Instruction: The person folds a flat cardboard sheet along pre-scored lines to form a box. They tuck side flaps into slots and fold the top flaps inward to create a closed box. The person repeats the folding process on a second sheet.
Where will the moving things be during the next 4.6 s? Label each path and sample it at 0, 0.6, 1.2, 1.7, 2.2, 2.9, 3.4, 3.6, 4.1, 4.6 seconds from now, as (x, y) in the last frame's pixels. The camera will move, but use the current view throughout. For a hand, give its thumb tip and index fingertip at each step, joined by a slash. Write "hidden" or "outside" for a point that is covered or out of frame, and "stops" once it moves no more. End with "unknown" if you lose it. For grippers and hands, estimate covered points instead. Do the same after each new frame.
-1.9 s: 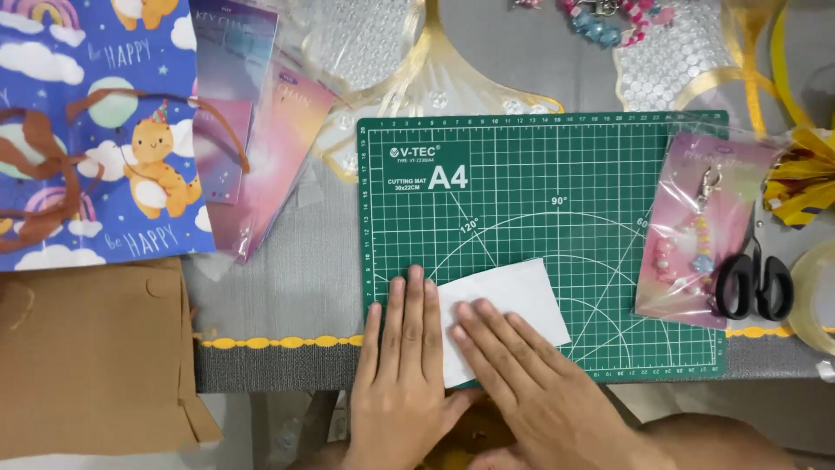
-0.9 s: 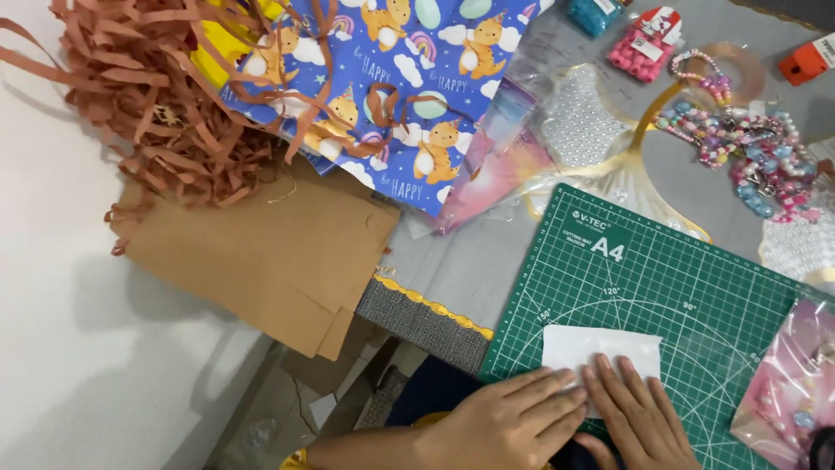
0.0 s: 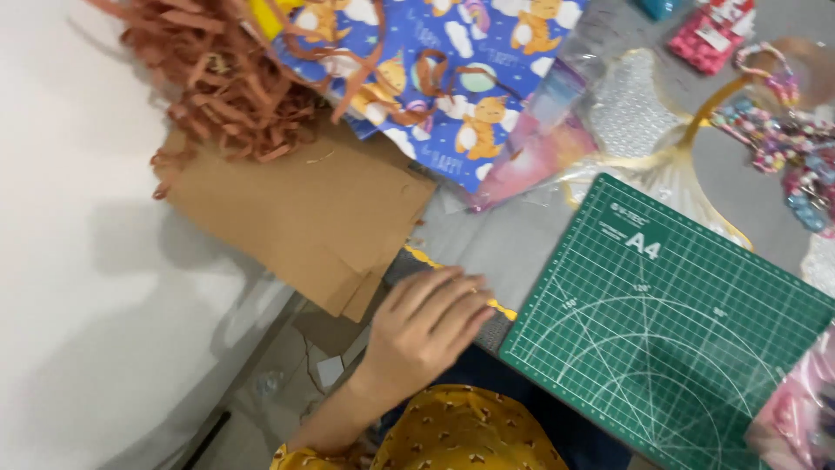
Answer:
brown cardboard box sheet: (294, 209) (294, 209) (317, 214) (319, 210) (316, 219) (296, 228) (278, 239) (280, 230) (294, 211) (239, 240)
left hand: (492, 310)/(487, 298) (250, 284)/(221, 267) (362, 317)/(339, 250) (284, 289)/(277, 319) (282, 230)/(284, 210) (258, 256)/(249, 214) (215, 258)/(222, 227) (227, 236)/(242, 204) (330, 285)/(335, 266) (341, 223)/(325, 177)

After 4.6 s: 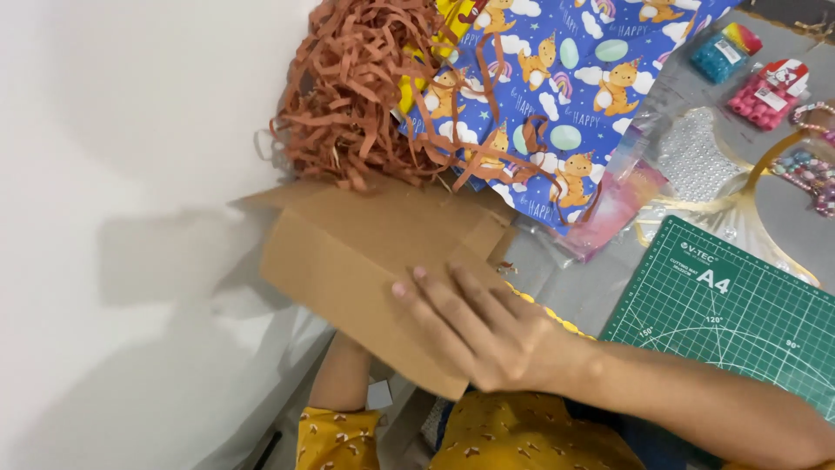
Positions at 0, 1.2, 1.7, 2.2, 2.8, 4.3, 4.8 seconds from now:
brown cardboard box sheet: (385, 268) (678, 125) (789, 260) (695, 340) (665, 325) (644, 299) (661, 302)
left hand: (427, 253)/(412, 214) (429, 235)/(422, 199) (553, 299)/(505, 210) (523, 268)/(498, 184) outside/(722, 419) outside/(806, 446) outside/(819, 467)
right hand: (428, 320)/(401, 289) outside outside outside outside outside outside

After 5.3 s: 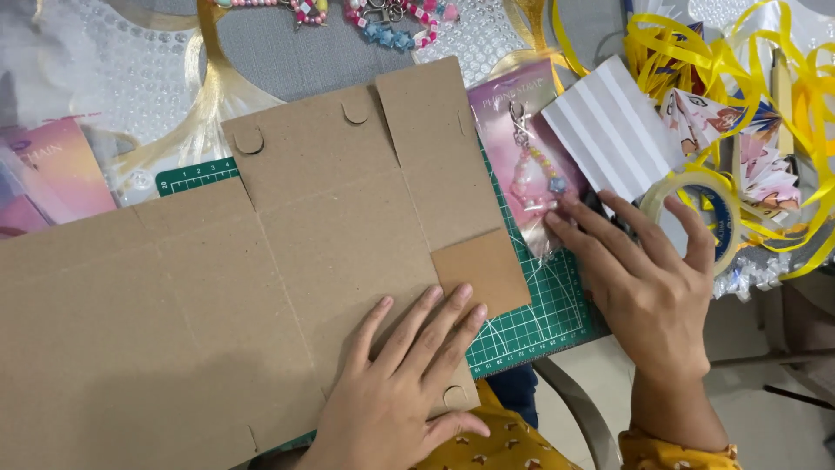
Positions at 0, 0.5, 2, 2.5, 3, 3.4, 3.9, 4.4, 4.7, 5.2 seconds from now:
brown cardboard box sheet: (241, 300) (243, 296) (265, 313) (273, 305) (306, 297) (300, 299) (286, 294) (301, 289) (291, 287) (289, 283)
black scissors: (600, 209) (621, 200) (621, 200) (621, 200) (621, 200) (621, 200) hidden hidden hidden hidden
left hand: (494, 433)/(481, 308) (494, 422)/(466, 303) outside/(399, 400) (392, 358)/(350, 321) (462, 412)/(426, 362) (395, 437)/(374, 390) (281, 425)/(276, 403) (337, 398)/(321, 390) (320, 440)/(303, 396) (284, 462)/(255, 422)
right hand: (572, 228)/(551, 217) (516, 372)/(512, 318) (485, 401)/(456, 377) (469, 336)/(502, 270) (485, 334)/(490, 277) (480, 336)/(465, 334) (425, 351)/(418, 332) (408, 381)/(370, 348) (401, 401)/(360, 378) (396, 413)/(355, 377)

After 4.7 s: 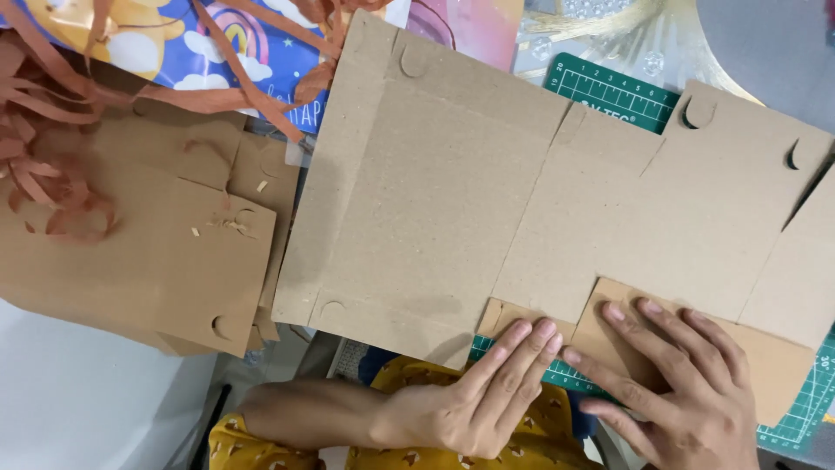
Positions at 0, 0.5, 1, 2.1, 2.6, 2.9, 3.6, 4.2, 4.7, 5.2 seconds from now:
brown cardboard box sheet: (568, 228) (571, 224) (575, 245) (552, 227) (535, 230) (537, 228) (558, 232) (568, 232) (557, 246) (534, 262)
left hand: (549, 385)/(562, 339) (490, 379)/(494, 330) (496, 355)/(500, 343) (416, 353)/(425, 306) (265, 337)/(312, 285) (302, 286)/(288, 262) (341, 322)/(341, 302) (352, 312)/(372, 276) (463, 417)/(464, 382) (627, 399)/(680, 319)
right hand: (591, 391)/(572, 347) (574, 397)/(570, 344) (590, 402)/(587, 348) (576, 371)/(586, 334) (580, 358)/(589, 325) (579, 366)/(587, 331) (574, 370)/(586, 336) (565, 356)/(579, 336) (555, 368)/(582, 334) (675, 366)/(708, 310)

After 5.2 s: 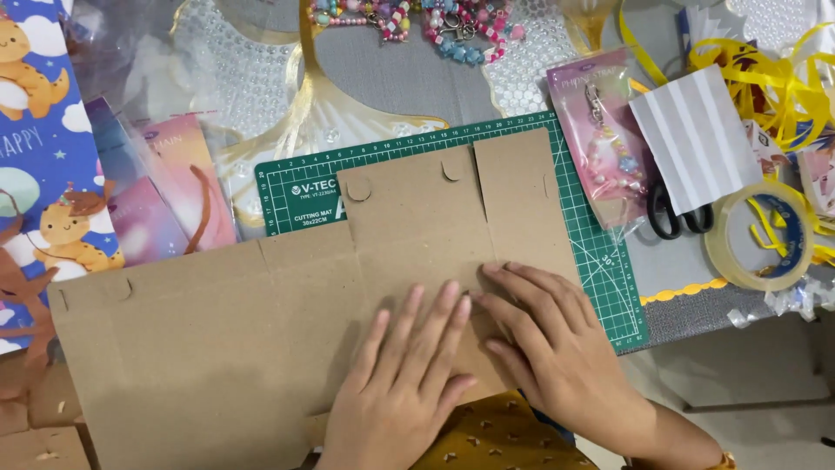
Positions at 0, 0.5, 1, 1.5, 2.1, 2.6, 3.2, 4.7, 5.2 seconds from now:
brown cardboard box sheet: (333, 326) (329, 328) (318, 328) (318, 326) (327, 328) (364, 313) (369, 326) (370, 321) (367, 335)
left hand: (484, 387)/(463, 305) (498, 401)/(481, 303) (494, 400)/(483, 304) (500, 394)/(487, 303) (498, 418)/(479, 324) (526, 400)/(510, 334) (526, 392)/(500, 336) (522, 397)/(500, 332) outside/(449, 361)
right hand: (489, 340)/(478, 286) (463, 261)/(459, 194) (507, 200)/(509, 183) (497, 319)/(506, 231) (528, 309)/(553, 226) (474, 226)/(457, 157) (488, 360)/(459, 270) (416, 243)/(381, 198) (411, 261)/(373, 206)

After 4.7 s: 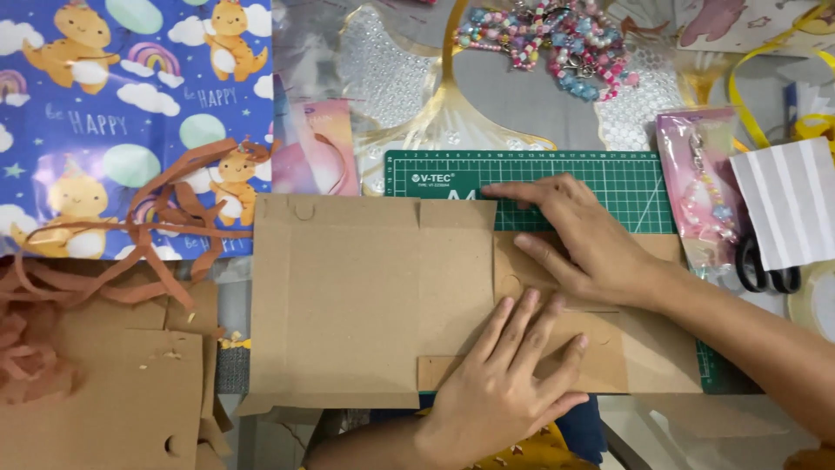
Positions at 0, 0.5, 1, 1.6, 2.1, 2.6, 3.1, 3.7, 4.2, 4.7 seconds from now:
left hand: (593, 403)/(589, 334) (578, 447)/(545, 346) (511, 314)/(453, 241) (377, 263)/(386, 212) (390, 282)/(343, 242) (343, 294)/(330, 242) (353, 292)/(290, 244) (367, 283)/(246, 223) (366, 278)/(281, 215) (384, 293)/(354, 226)
right hand: (523, 239)/(499, 194) (516, 253)/(491, 198) (513, 256)/(495, 213) (513, 258)/(491, 225) (515, 258)/(488, 225) (514, 258)/(487, 228) (515, 259)/(489, 231) (517, 259)/(493, 235) (516, 259)/(493, 233) (505, 266)/(469, 238)

